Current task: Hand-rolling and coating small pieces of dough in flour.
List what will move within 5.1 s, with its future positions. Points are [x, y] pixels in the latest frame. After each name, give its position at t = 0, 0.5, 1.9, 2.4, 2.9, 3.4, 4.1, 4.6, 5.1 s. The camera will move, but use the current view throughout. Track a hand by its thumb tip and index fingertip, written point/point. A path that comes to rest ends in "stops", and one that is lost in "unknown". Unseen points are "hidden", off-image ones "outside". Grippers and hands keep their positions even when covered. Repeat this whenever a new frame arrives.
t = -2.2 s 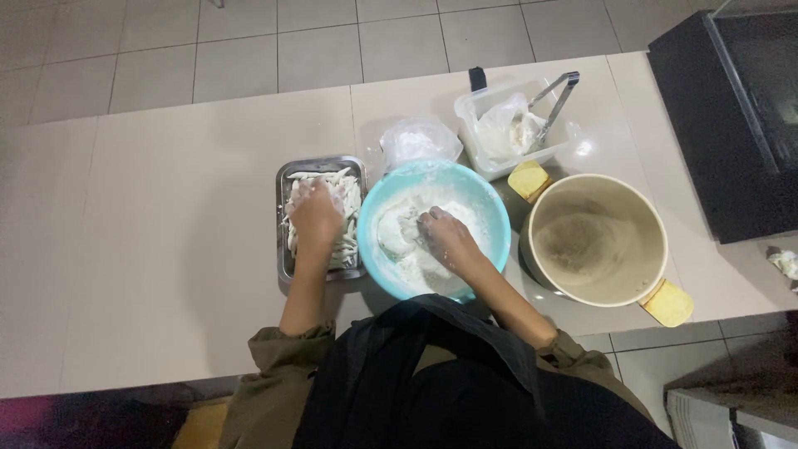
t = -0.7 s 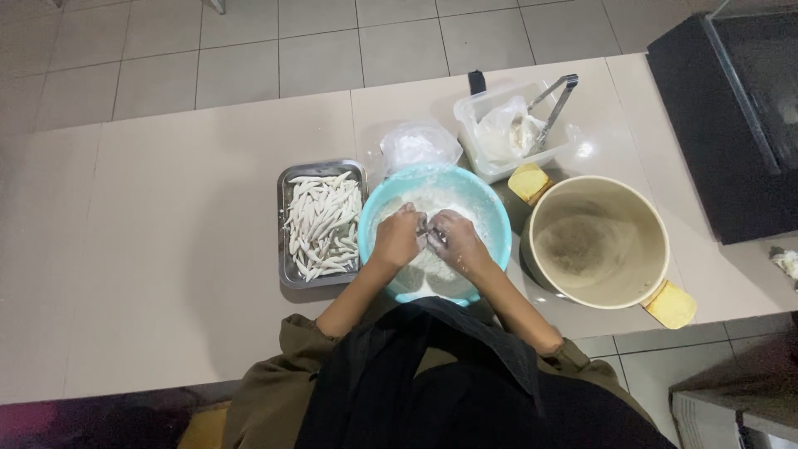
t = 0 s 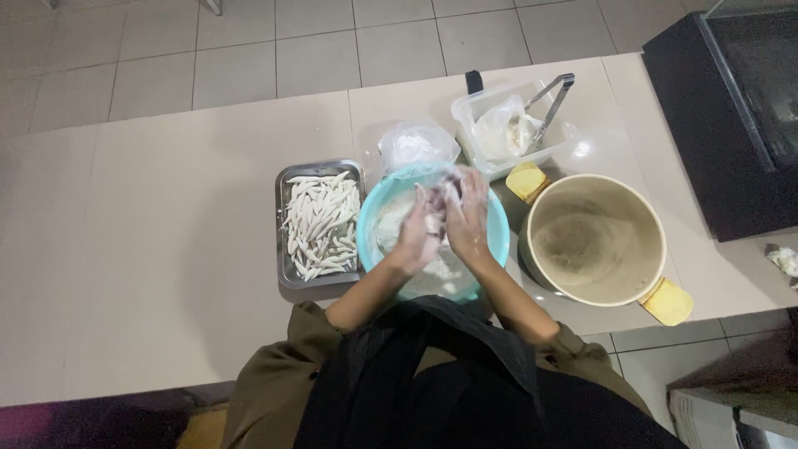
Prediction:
small white dough piece: hidden hidden hidden hidden hidden [423, 220] [428, 227] [453, 214] [446, 205]
left hand: [417, 190]/[443, 189] [391, 195]/[429, 183] [405, 200]/[445, 198] [362, 184]/[352, 173] [401, 222]/[408, 195] [413, 244]/[423, 213] [427, 243]/[421, 221] [430, 236]/[426, 215] [411, 190]/[433, 182]
right hand: [443, 197]/[443, 174] [425, 187]/[451, 156] [431, 196]/[438, 164] [416, 235]/[414, 213] [424, 220]/[427, 225] [430, 241]/[423, 229] [428, 238]/[426, 232] [432, 223]/[427, 214] [430, 202]/[429, 185]

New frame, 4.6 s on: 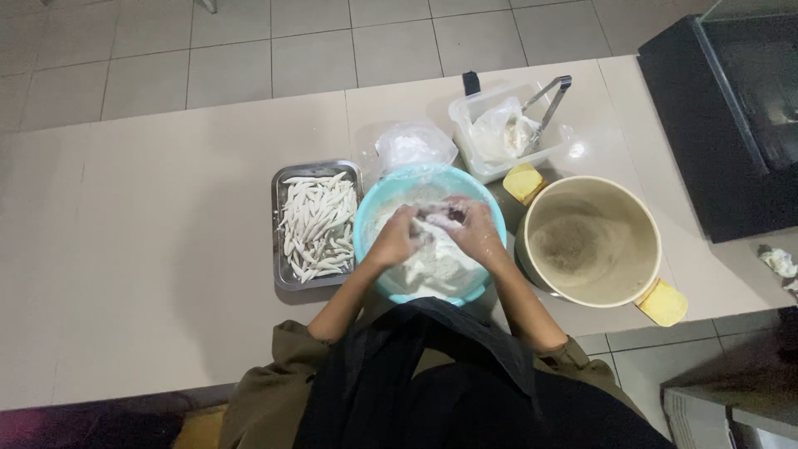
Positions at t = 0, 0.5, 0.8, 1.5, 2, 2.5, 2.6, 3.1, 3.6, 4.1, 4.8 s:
small white dough piece: hidden hidden hidden hidden hidden hidden hidden hidden hidden [418, 226] [452, 215]
left hand: [430, 238]/[426, 217] [411, 191]/[433, 184] [394, 188]/[426, 182] [386, 200]/[405, 176] [390, 196]/[431, 179] [394, 194]/[400, 194] [381, 193]/[374, 185] [372, 210]/[378, 182] [406, 239]/[410, 202] [415, 246]/[416, 203] [409, 235]/[408, 212]
right hand: [432, 225]/[427, 216] [431, 203]/[430, 187] [414, 216]/[422, 180] [417, 194]/[439, 161] [427, 187]/[445, 152] [420, 219]/[418, 196] [408, 239]/[401, 214] [412, 237]/[408, 218] [412, 231]/[412, 220] [415, 230]/[415, 217] [432, 211]/[430, 197]

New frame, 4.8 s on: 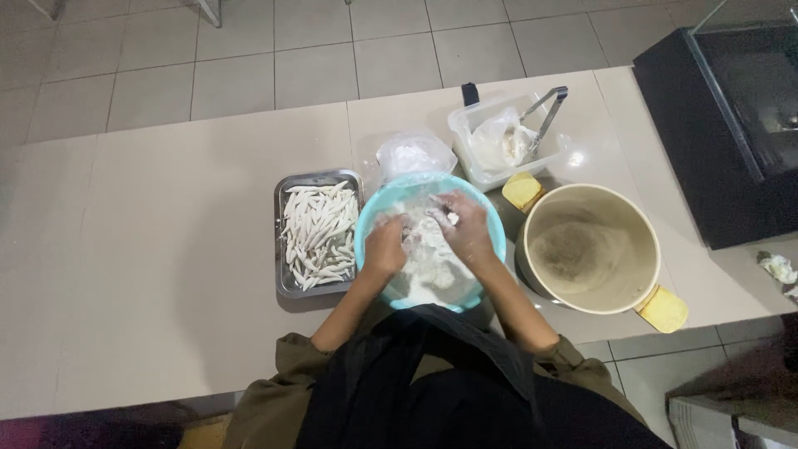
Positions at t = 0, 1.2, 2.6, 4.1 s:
left hand: [409, 238]/[407, 216] [389, 199]/[420, 183] [349, 189]/[329, 175] [421, 237]/[423, 215]
right hand: [432, 214]/[429, 200] [418, 192]/[436, 159] [412, 239]/[406, 226] [423, 230]/[420, 222]

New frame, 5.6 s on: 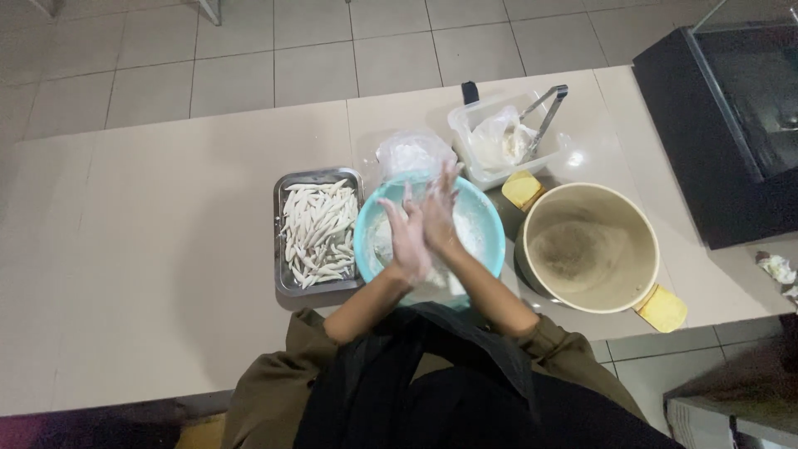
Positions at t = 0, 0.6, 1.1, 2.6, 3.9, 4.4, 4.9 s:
small white dough piece: hidden hidden hidden hidden [423, 233] [439, 230] hidden
left hand: [374, 203]/[409, 180] [373, 199]/[394, 178] [378, 199]/[406, 173] [398, 233]/[406, 208] [423, 246]/[421, 231] [405, 194]/[426, 189] [411, 194]/[441, 186]
right hand: [410, 195]/[438, 162] [413, 195]/[410, 181] [396, 209]/[409, 175] [425, 241]/[422, 229] [426, 242]/[428, 238] [429, 224]/[433, 194] [430, 196]/[432, 167]

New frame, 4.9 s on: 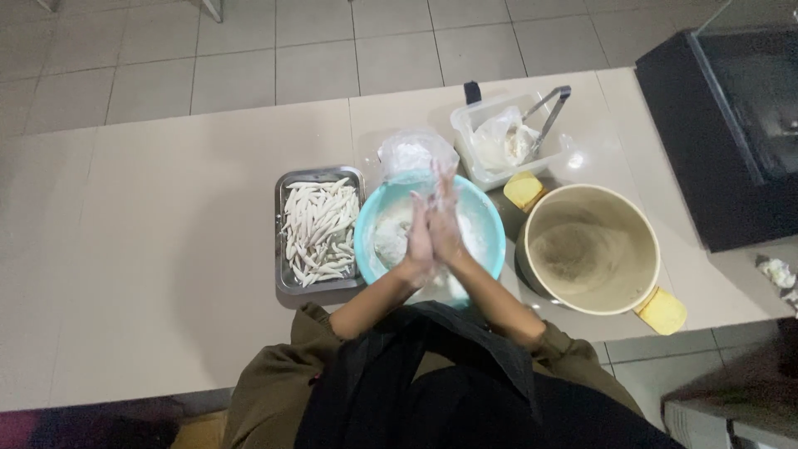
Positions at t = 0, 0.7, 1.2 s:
left hand: [411, 196]/[441, 189] [383, 200]/[406, 184] [392, 204]/[414, 187]

